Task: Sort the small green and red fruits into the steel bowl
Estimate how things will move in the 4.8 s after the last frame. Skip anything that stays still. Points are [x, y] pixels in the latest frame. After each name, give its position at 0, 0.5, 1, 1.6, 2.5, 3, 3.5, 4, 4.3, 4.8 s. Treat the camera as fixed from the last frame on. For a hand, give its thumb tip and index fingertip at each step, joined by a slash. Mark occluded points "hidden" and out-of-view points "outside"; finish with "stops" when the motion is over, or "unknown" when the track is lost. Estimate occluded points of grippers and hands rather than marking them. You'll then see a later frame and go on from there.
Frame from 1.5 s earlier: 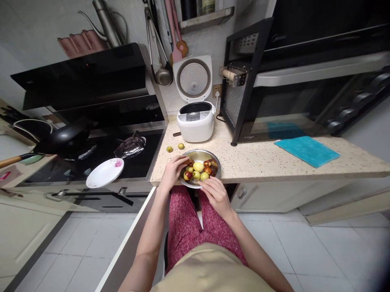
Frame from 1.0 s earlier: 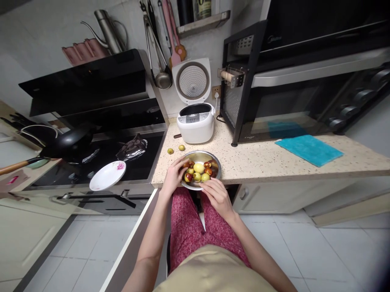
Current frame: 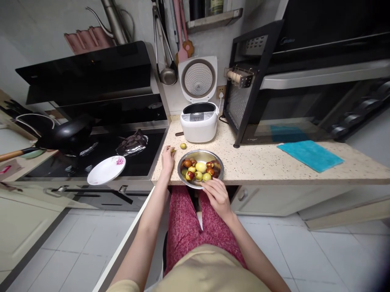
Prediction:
steel bowl: [200, 169] [200, 169] [200, 169] [200, 169] [200, 169] [200, 169] [200, 169] [200, 169] [198, 164] [191, 155]
large pale yellow-green fruit: [201, 167] [201, 167] [201, 167] [201, 167] [201, 167] [201, 167] [201, 167] [201, 167] [198, 164] [189, 155]
small green fruit: [172, 150] [189, 151] [194, 154] [200, 159] [200, 159] [200, 159] [200, 159] [200, 159] [196, 158] hidden
small green fruit: [183, 146] [183, 146] [183, 146] [184, 146] [180, 149] [195, 176] hidden hidden hidden hidden
left hand: [174, 151]/[177, 150] [190, 154]/[194, 151] [198, 160]/[204, 159] [182, 145]/[184, 141] [182, 151]/[184, 146] [195, 179]/[200, 171] [191, 182]/[194, 169] [194, 189]/[197, 174] [190, 184]/[194, 170] [183, 154]/[184, 146]
right hand: [205, 189]/[199, 183] [205, 189]/[199, 184] [205, 188]/[199, 183] [206, 188]/[199, 184] [205, 188]/[199, 183] [205, 190]/[198, 184] [205, 190]/[199, 185] [206, 187]/[199, 183] [207, 176]/[198, 178] [195, 154]/[190, 160]

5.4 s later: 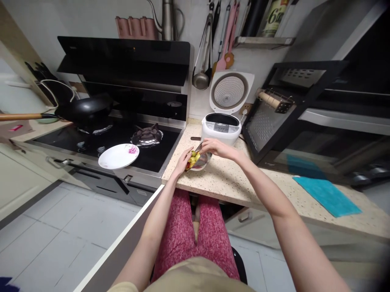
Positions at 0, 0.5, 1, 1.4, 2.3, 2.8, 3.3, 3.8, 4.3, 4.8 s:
steel bowl: [200, 157] [202, 157] [207, 158] [212, 161] [221, 167] [229, 176] stops
large pale yellow-green fruit: [196, 156] [197, 158] [200, 161] [202, 161] hidden hidden [199, 158] stops
left hand: [192, 152]/[194, 148] [194, 157]/[194, 151] [199, 165]/[197, 152] [200, 167]/[200, 155] [201, 169]/[202, 159] [200, 167]/[200, 156] [193, 157]/[196, 152] [180, 151]/[182, 148] [185, 154]/[188, 149] [183, 154]/[188, 150]
right hand: [203, 151]/[198, 157] [205, 151]/[201, 157] [211, 153]/[207, 158] [219, 156]/[213, 164] [234, 168]/[225, 172] [240, 192]/[227, 186] [225, 197]/[221, 188] [192, 183]/[186, 175] [184, 172]/[181, 164] [190, 178]/[186, 170]

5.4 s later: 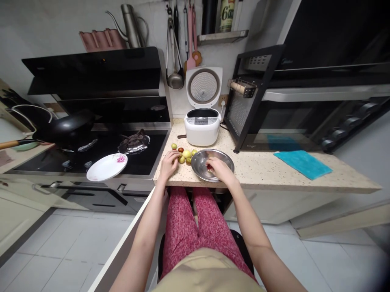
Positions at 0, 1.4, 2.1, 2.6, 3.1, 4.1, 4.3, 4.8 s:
steel bowl: [213, 165] [213, 165] [213, 165] [213, 165] [213, 165] [213, 165] [213, 165] [207, 171]
olive-green fruit: [182, 160] [193, 157] [211, 170] [212, 179] stops
small green fruit: hidden hidden hidden hidden [181, 162] [195, 174] [196, 177] [203, 169]
left hand: [177, 158]/[183, 156] [189, 159]/[189, 154] [203, 171]/[208, 172] [191, 164]/[193, 158] [182, 166]/[185, 161] [193, 176]/[199, 172] [194, 177]/[199, 174] [192, 177]/[196, 172]
right hand: [211, 168]/[205, 168] [214, 190]/[210, 178] [216, 189]/[210, 179] [218, 188]/[211, 180] [221, 188]/[212, 183] [219, 192]/[210, 188] stops

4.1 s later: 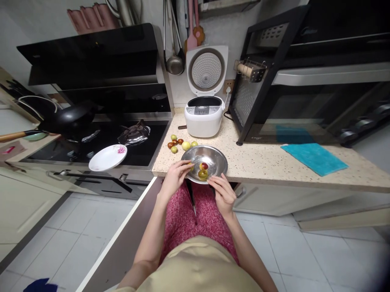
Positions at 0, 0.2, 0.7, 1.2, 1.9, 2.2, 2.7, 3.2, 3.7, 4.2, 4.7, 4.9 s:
small green fruit: [191, 167] [192, 170] [198, 163] stops
red-brown and yellow fruit: [174, 149] [174, 149] [174, 149] [173, 151] [170, 152] [169, 152] [189, 168] [198, 172] stops
left hand: [190, 169]/[196, 165] [191, 170]/[196, 167] [189, 170]/[193, 165] [178, 154]/[180, 146] [172, 156]/[174, 149] [172, 154]/[174, 149] [190, 166]/[195, 161] [191, 169]/[198, 166] [182, 147]/[187, 139] [184, 151]/[189, 142] [184, 151]/[188, 143] [183, 147]/[184, 140]

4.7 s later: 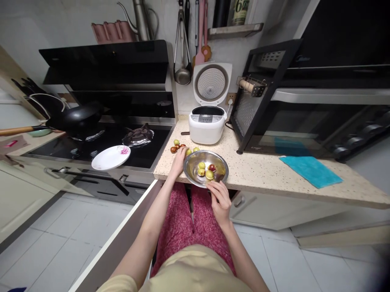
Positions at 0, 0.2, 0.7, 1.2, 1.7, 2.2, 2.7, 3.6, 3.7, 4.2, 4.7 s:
large pale yellow-green fruit: [188, 152] [186, 148] [191, 151] [192, 155] [193, 160] [203, 171] stops
small yellow-brown fruit: hidden hidden hidden hidden hidden hidden hidden hidden [191, 154] [193, 157] [203, 165]
left hand: [187, 155]/[191, 149] [186, 152]/[187, 145] [190, 155]/[191, 147] [191, 160]/[193, 153] [193, 163]/[195, 158] [189, 155]/[191, 152] [191, 161]/[194, 154] [191, 159]/[197, 154] [191, 158]/[195, 154] [192, 158]/[193, 150] [193, 157]/[194, 150]
right hand: [213, 190]/[205, 186] [213, 191]/[205, 186] [214, 190]/[206, 185] [214, 189]/[207, 185] [213, 189]/[207, 185] [211, 190]/[206, 185] [216, 190]/[208, 185] [219, 187]/[215, 181] [219, 188]/[215, 181] stops

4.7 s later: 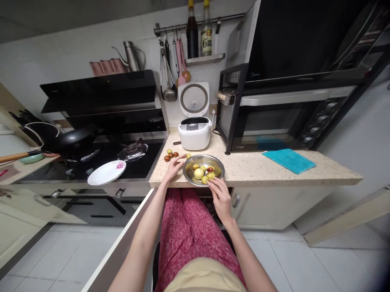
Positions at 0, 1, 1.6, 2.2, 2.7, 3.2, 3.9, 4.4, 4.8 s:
steel bowl: [204, 170] [204, 170] [204, 170] [204, 171] [199, 170] [196, 169] stops
small green fruit: [188, 156] [188, 155] [183, 152] [194, 177] [196, 179] [191, 179] stops
red-brown fruit: [168, 158] [168, 158] [168, 158] [168, 158] [168, 158] [168, 158] [171, 156] [185, 169] [186, 172]
left hand: [184, 161]/[185, 155] [188, 161]/[192, 155] [183, 154]/[185, 150] [193, 177]/[199, 172] [192, 184]/[198, 175] [172, 162]/[168, 151] [172, 159]/[174, 154] [186, 170]/[188, 165] [184, 170]/[188, 167]
right hand: [212, 187]/[206, 181] [210, 189]/[205, 182] [209, 187]/[204, 182] [209, 185]/[204, 182] [207, 184]/[202, 181] stops

